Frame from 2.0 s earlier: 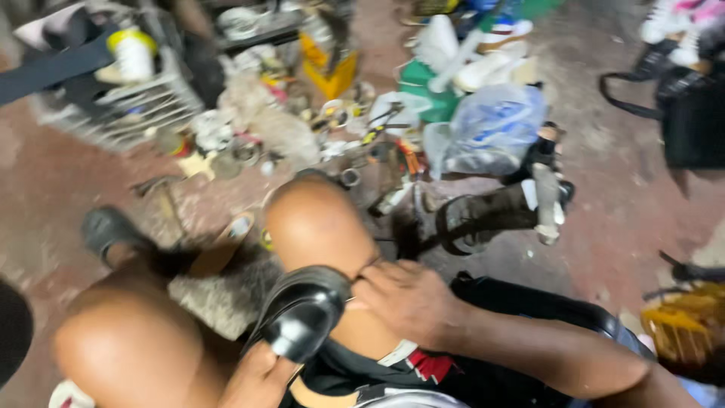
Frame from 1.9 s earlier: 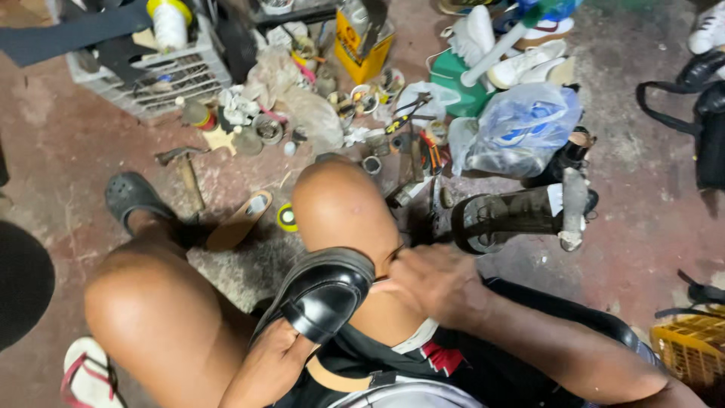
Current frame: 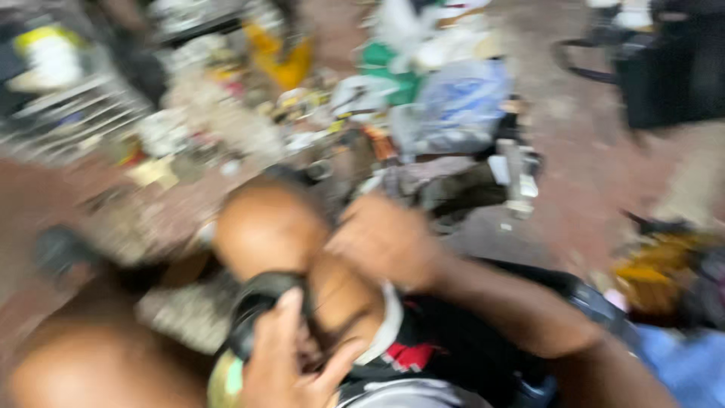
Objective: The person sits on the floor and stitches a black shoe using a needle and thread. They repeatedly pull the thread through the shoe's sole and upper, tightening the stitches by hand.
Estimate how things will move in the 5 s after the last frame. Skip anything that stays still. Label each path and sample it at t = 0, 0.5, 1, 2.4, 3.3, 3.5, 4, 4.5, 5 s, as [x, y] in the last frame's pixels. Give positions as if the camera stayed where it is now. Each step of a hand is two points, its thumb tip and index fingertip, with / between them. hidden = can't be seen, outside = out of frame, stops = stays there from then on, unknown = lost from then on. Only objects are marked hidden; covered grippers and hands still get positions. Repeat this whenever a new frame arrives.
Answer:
black leather loafer: [258, 331] [215, 356] [189, 343] [235, 341] [241, 326] [237, 326] [258, 320] [257, 307] [236, 308]
wooden-handled stitching awl: hidden hidden hidden [302, 292] [306, 280] [304, 283] [312, 273] [321, 262] [265, 294]
black stitching thread: [317, 295] [334, 290] hidden outside [201, 384] outside [316, 277] [304, 278] [268, 242]
left hand: [351, 340]/[285, 292] [338, 363]/[275, 295] [264, 354]/[230, 317] outside outside outside [228, 381]/[215, 391] [191, 389]/[221, 396] [240, 343]/[238, 359]
right hand: [347, 256]/[335, 248] [499, 106]/[497, 112] [349, 273]/[330, 255] [278, 317]/[268, 269] [286, 308]/[272, 257] [281, 308]/[269, 255] [330, 312]/[300, 250] [323, 263]/[331, 267] [232, 295]/[248, 292]

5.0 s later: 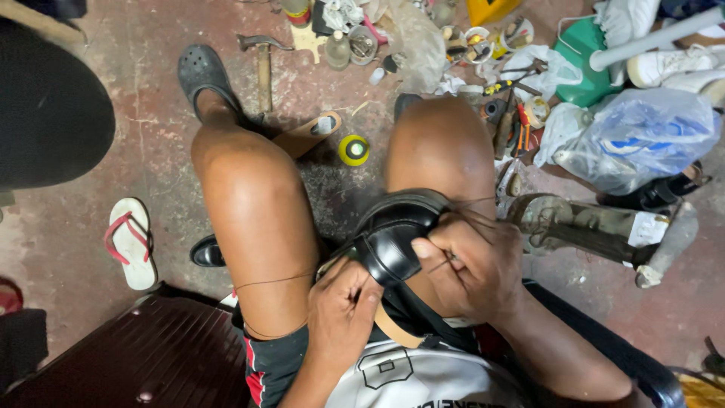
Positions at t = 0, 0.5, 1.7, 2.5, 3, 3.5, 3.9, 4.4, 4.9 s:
black leather loafer: [385, 243] [386, 232] [432, 229] [401, 219] [385, 208] [407, 211] [423, 223] [434, 232] [423, 229]
wooden-handled stitching awl: [455, 261] hidden [571, 233] [525, 211] [531, 203] [537, 195] [519, 234] [508, 238] [499, 236]
black stitching thread: [470, 204] [445, 250] [489, 244] [466, 245] [434, 229] [480, 242] [539, 211] stops
left hand: [376, 279]/[365, 291] [363, 259]/[361, 281] [386, 224]/[421, 213] [392, 256]/[399, 257] [368, 252]/[346, 275] [394, 216]/[405, 200] [411, 226]/[420, 212] [425, 242]/[430, 230] [450, 258]/[451, 247]
right hand: [416, 239]/[438, 247] [484, 182]/[488, 206] [527, 247]/[546, 194] [499, 213]/[501, 220] [437, 170]/[441, 181] [569, 172]/[529, 173] [544, 251]/[535, 228] [529, 256]/[517, 233] [524, 254]/[509, 237]

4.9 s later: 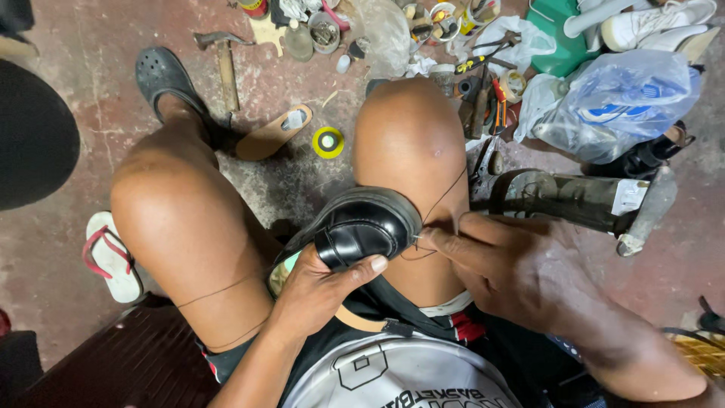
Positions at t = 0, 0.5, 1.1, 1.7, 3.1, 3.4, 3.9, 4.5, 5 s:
black leather loafer: [351, 233] [336, 232] [341, 225] [330, 239] [356, 229] [359, 224] [357, 222] stops
wooden-handled stitching awl: [424, 237] [404, 227] [451, 209] [449, 224] [416, 226] [421, 221] [430, 212] hidden hidden
black stitching thread: [436, 209] [436, 209] [436, 209] [187, 319] [412, 249] [216, 306] [218, 305] [439, 232] [457, 193]
left hand: [381, 263]/[384, 250] [348, 278]/[354, 259] [167, 320]/[128, 298] [274, 286]/[291, 287] [359, 263]/[376, 247] [352, 264]/[365, 250] [346, 263]/[356, 253] [332, 255]/[316, 234] [433, 233]/[436, 222]
right hand: [453, 255]/[433, 238] [410, 231]/[419, 223] [429, 217]/[429, 207] [428, 230]/[423, 225] [437, 241]/[431, 228] [447, 251]/[456, 229] [430, 233]/[466, 216] [468, 223]/[514, 208] [464, 290]/[455, 234]

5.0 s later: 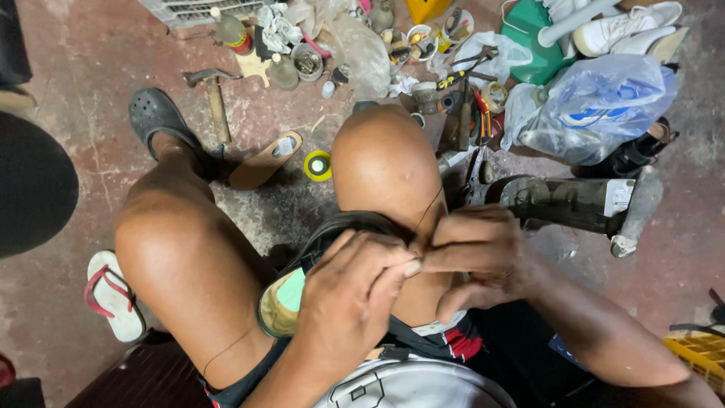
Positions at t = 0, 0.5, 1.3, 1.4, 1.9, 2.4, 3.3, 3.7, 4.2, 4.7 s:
black leather loafer: [323, 258] [337, 263] [310, 279] [309, 278] [318, 270] [290, 283] [322, 269] [312, 270] [309, 275] [318, 264]
wooden-handled stitching awl: hidden [540, 181] hidden hidden hidden hidden hidden [408, 248] stops
black stitching thread: [424, 224] [424, 257] [410, 277] [410, 292] [415, 276] [412, 258] [411, 254] [245, 343] [228, 350] [204, 358]
left hand: [402, 268]/[404, 257] [368, 263]/[373, 221] [427, 307]/[396, 213] [435, 309]/[396, 216] [437, 308]/[401, 217] [421, 323]/[385, 222] [270, 338]/[239, 294] [173, 392]/outside [199, 358]/[205, 335] [282, 306]/[256, 350]
right hand: [438, 325]/[427, 266] [519, 180]/[527, 175] [406, 287]/[401, 271] [423, 242]/[421, 240] [414, 293]/[414, 252] [644, 130]/[648, 128] [491, 264]/[473, 201] [364, 271]/[373, 214] [363, 271]/[373, 216] [367, 278]/[379, 216]

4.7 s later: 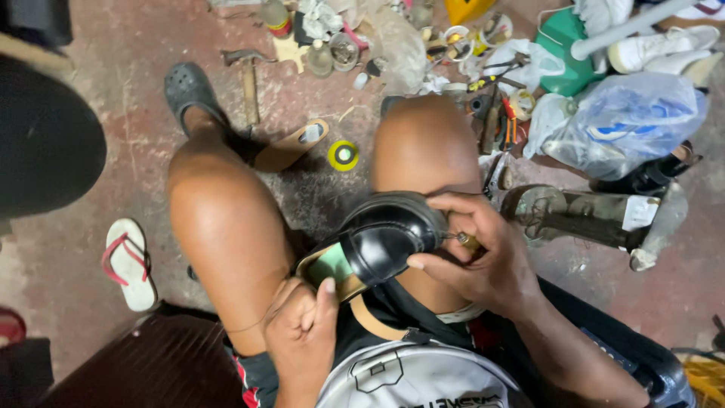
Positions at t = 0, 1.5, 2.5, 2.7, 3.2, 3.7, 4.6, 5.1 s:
black leather loafer: [372, 245] [370, 241] [400, 236] [401, 241] [385, 245] [363, 247] [370, 255] [370, 253]
wooden-handled stitching awl: [464, 240] hidden [483, 233] [488, 240] [474, 247] [485, 247] [505, 246] [463, 251]
black stitching thread: [252, 325] [254, 312] [278, 308] [278, 308] [278, 308] [278, 308] [226, 329] [247, 329]
left hand: [332, 282]/[307, 321] [342, 275]/[322, 303] [408, 250]/[406, 247] [412, 258]/[414, 246] [426, 266]/[422, 253] [415, 264]/[409, 251] [303, 316]/[290, 306] [339, 274]/[349, 269]
right hand: [418, 263]/[436, 204] [463, 180]/[469, 203] [506, 251]/[491, 225] [521, 263]/[491, 237] [504, 269]/[482, 249] [444, 244]/[450, 237] [477, 254]/[474, 241] [469, 258]/[467, 242]

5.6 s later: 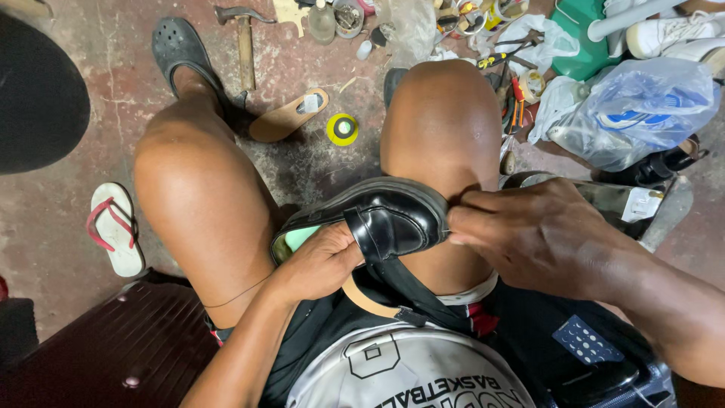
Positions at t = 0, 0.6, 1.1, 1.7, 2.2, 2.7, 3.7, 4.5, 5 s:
black leather loafer: [369, 224] [367, 226] [380, 226] [380, 227] [391, 230] [406, 213] [398, 222] [356, 243] [376, 270]
wooden-handled stitching awl: [451, 232] [464, 235] [474, 237] [552, 218] [544, 231] [535, 243] hidden hidden hidden
black stitching thread: [238, 295] [233, 294] [239, 299] [495, 229] [506, 223] [508, 239] [500, 240] [472, 238] [489, 284]
left hand: [378, 242]/[395, 236] [384, 250]/[407, 237] [377, 255]/[390, 251] [358, 268]/[373, 251] [489, 279]/[503, 253] [484, 262]/[498, 232] [488, 259]/[513, 195] [497, 313]/[503, 201] [518, 320]/[530, 211]
right hand: [460, 241]/[471, 232] [463, 252]/[459, 239] [474, 248]/[488, 227] [518, 229]/[572, 213] [510, 254]/[564, 237] [514, 267]/[538, 250] [499, 271]/[505, 259] outside [507, 264]/[491, 234]

